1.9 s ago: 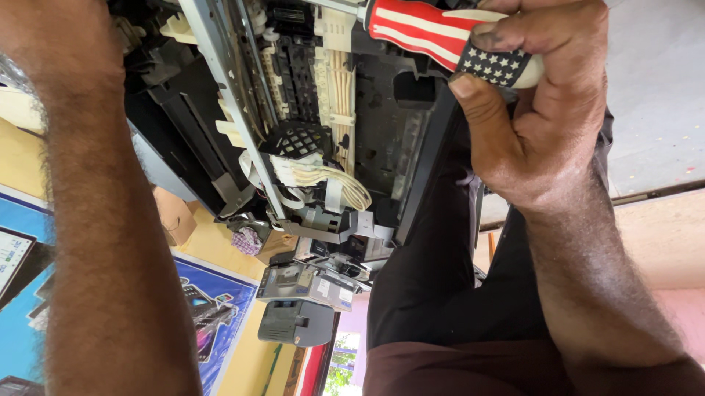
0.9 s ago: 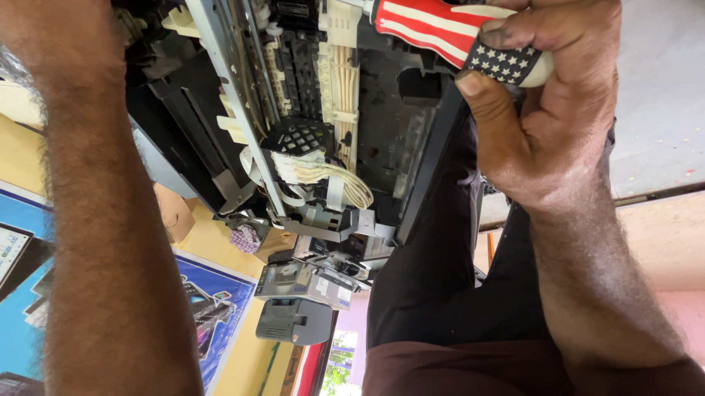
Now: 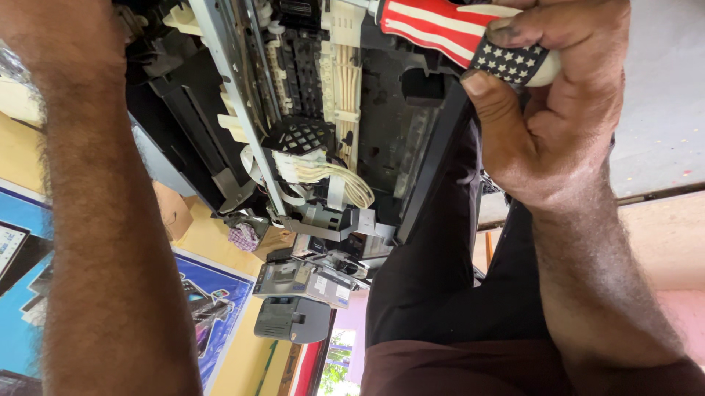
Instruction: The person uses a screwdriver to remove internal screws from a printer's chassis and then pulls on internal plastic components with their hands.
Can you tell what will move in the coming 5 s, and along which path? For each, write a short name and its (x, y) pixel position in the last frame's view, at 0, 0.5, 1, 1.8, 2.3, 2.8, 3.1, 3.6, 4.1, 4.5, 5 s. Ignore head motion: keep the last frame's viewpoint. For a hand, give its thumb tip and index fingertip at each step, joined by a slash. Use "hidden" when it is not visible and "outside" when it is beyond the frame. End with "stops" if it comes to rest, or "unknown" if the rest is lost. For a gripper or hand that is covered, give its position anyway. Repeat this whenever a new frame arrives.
screwdriver with stars-and-stripes handle: (432, 24) (433, 27) (433, 29) (423, 37) (432, 32) (417, 24) (399, 26) (398, 24) (392, 35) (392, 16) (418, 3)
right hand: (476, 71)/(519, 46) (478, 73)/(519, 45) (478, 76)/(519, 48) (490, 89)/(512, 46) (492, 78)/(513, 39) (463, 77)/(489, 38) (436, 74)/(462, 45) (484, 46)/(508, 7) (454, 42)/(500, 31) (456, 59)/(496, 23) (462, 43)/outside

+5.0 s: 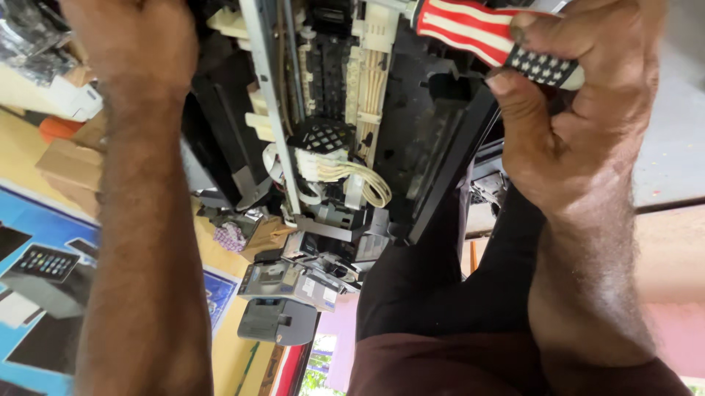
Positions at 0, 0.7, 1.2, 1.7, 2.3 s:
screwdriver with stars-and-stripes handle: (463, 27) (456, 28) (456, 33) (455, 33) (481, 34)
left hand: outside outside/(175, 5) outside/(175, 19) outside/(174, 19) outside/(164, 20)
right hand: (500, 64)/(542, 25) (492, 73)/(521, 42) (503, 83)/(526, 52) (501, 79)/(526, 43) (579, 61)/(569, 36)

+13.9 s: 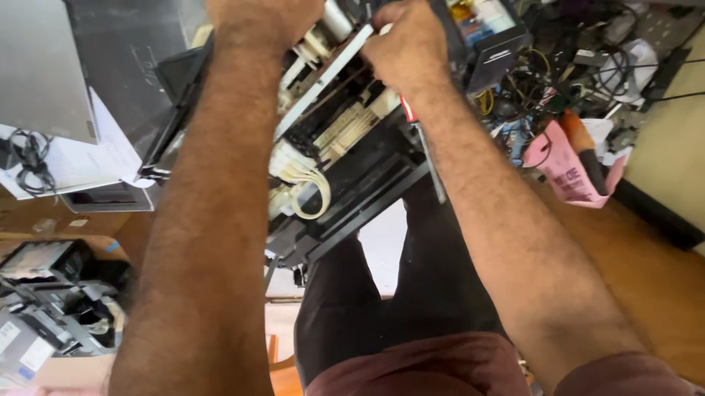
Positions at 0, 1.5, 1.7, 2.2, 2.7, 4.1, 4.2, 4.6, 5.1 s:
screwdriver with stars-and-stripes handle: (413, 117) (382, 166) (384, 149) (382, 153) (380, 146) (390, 142) (391, 142) (391, 143) hidden
right hand: (367, 36)/(373, 22) (365, 101)/(381, 24) (365, 75)/(378, 21) (366, 88)/(382, 27) (366, 84)/(383, 21) (365, 87)/(378, 15) (367, 85)/(379, 13) (361, 83)/(376, 11) (372, 75)/(377, 17)

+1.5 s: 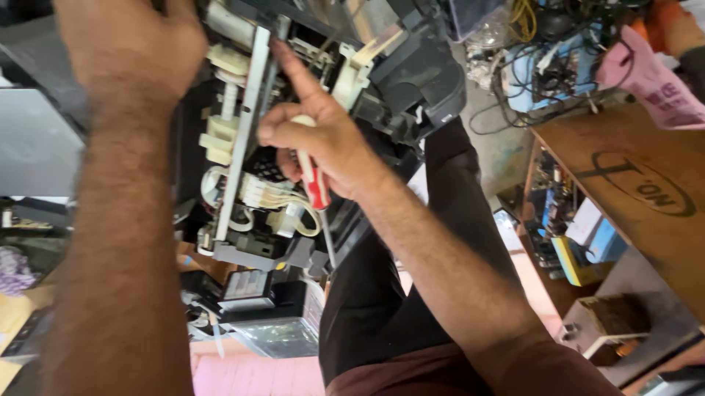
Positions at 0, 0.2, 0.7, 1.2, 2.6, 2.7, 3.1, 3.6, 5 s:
screwdriver with stars-and-stripes handle: (317, 191) (320, 172) (315, 178) (307, 175) (319, 166) (320, 165) (320, 167) hidden (312, 163)
left hand: (166, 3)/outside outside (210, 68)/(207, 23) (200, 66)/(204, 26) (219, 38)/outside (219, 37)/outside (215, 37)/outside (208, 30)/outside (325, 172)/(247, 115)
right hand: (267, 142)/(278, 46) (265, 112)/(276, 42) (271, 124)/(282, 47) (264, 123)/(281, 40) (269, 125)/(274, 37) (269, 122)/(274, 34) (262, 123)/(268, 34) (272, 110)/(272, 40) (331, 89)/(292, 98)

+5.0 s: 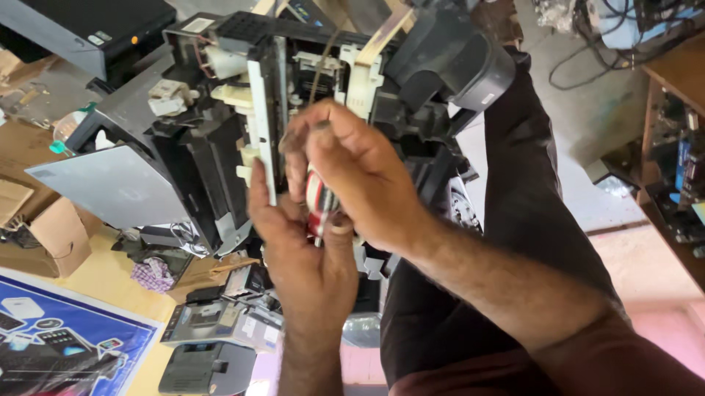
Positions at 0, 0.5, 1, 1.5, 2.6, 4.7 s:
screwdriver with stars-and-stripes handle: (317, 204) (27, 149) (108, 158) (106, 150) (84, 105) (73, 75)
left hand: (335, 206)/(257, 165) (82, 157)/outside (101, 101)/(58, 93) (109, 98)/(71, 93) (106, 101)/(48, 87) (104, 78)/(46, 60)
right hand: (316, 139)/(287, 149) (257, 81)/(263, 63) (256, 73)/(266, 55) (264, 76)/(264, 70) (262, 71)/(262, 61) unknown

